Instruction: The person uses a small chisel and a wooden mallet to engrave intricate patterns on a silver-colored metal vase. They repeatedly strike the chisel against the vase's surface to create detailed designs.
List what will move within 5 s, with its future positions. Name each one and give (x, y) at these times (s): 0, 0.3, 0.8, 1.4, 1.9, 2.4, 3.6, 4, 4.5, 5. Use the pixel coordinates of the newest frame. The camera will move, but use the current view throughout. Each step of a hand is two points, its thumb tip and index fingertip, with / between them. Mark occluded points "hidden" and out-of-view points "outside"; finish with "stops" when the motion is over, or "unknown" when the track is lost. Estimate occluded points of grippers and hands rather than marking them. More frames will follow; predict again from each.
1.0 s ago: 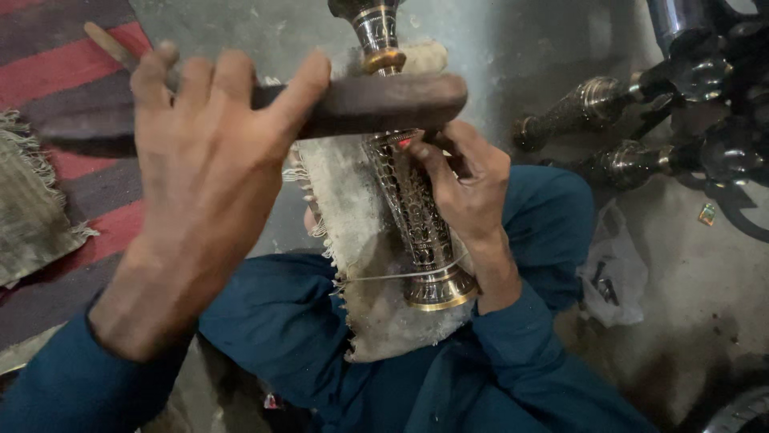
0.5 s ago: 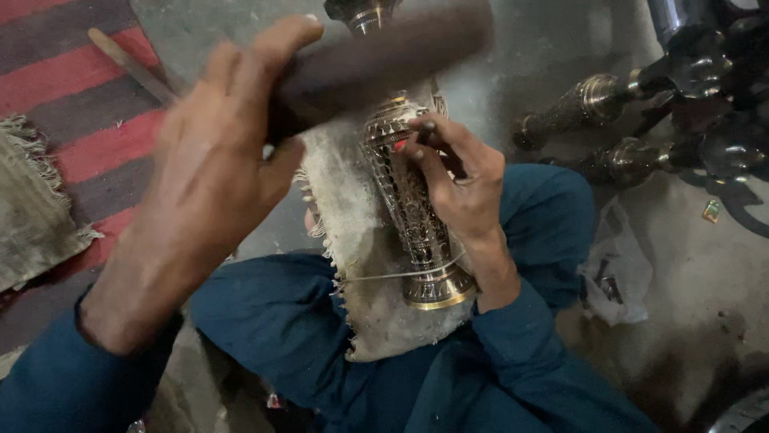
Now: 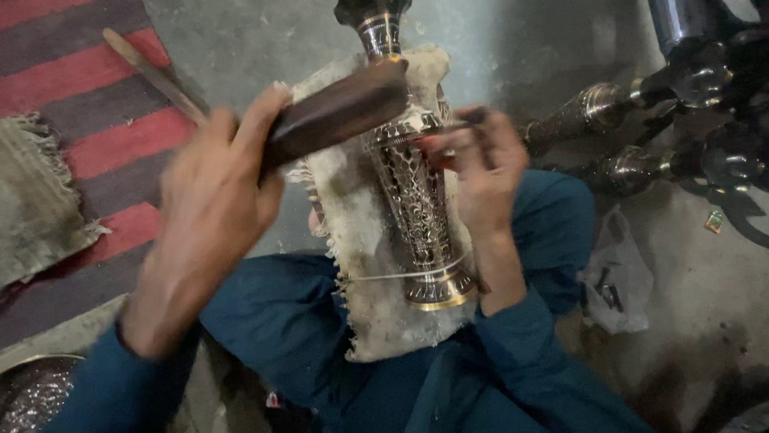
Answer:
dark wooden mallet: (288, 136) (301, 263) (308, 279) (317, 275) (306, 281) (302, 282) (300, 181) (294, 195) (256, 165) (294, 154)
small chisel with red band: (452, 129) (492, 170) (494, 170) (433, 102) (439, 91) (397, 96) (379, 116) (378, 110) stops
left hand: (268, 171)/(271, 107) (311, 283)/(300, 233) (407, 304)/(444, 280) (366, 289)/(353, 246) (351, 300)/(335, 253) (422, 300)/(455, 259) (305, 211)/(269, 141) (299, 219)/(268, 151) (294, 197)/(231, 134) (286, 189)/(249, 111)
right hand: (460, 128)/(456, 116) (500, 168)/(497, 159) (489, 178)/(492, 153) (435, 116)/(428, 90) (440, 98)/(435, 70) (413, 114)/(393, 95) (396, 132)/(374, 122) (390, 124)/(363, 109) (394, 128)/(372, 98) (391, 123)/(369, 100)

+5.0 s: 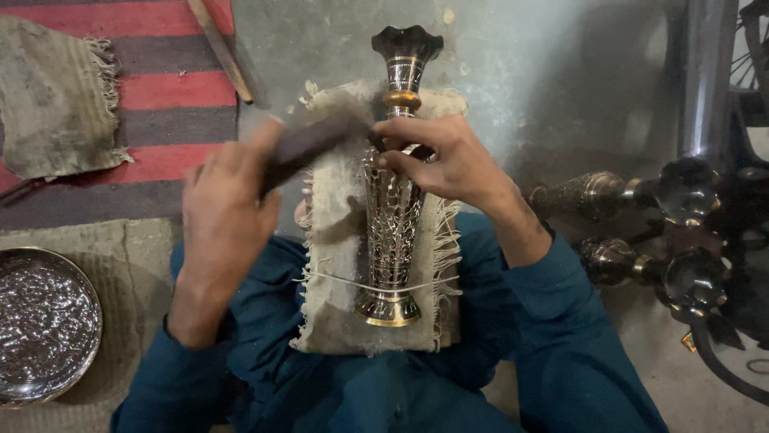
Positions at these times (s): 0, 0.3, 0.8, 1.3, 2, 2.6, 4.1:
dark wooden mallet: (282, 162) (279, 155) (282, 154) (282, 151) (283, 156) (293, 156) (295, 135)
small chisel with red band: (377, 143) (376, 140) (378, 142) (375, 146) (395, 151) (397, 139) (394, 145)
left hand: (275, 186)/(258, 117) (271, 181)/(263, 114) (276, 175)/(261, 110) (275, 175)/(266, 112) (289, 194)/(268, 139) (281, 193)/(271, 126) (287, 163)/(293, 107)
right hand: (385, 158)/(371, 133) (386, 159)/(372, 132) (388, 155)/(371, 130) (385, 159)/(366, 137) (401, 165)/(391, 139) (396, 160)/(392, 130) (400, 156)/(391, 130)

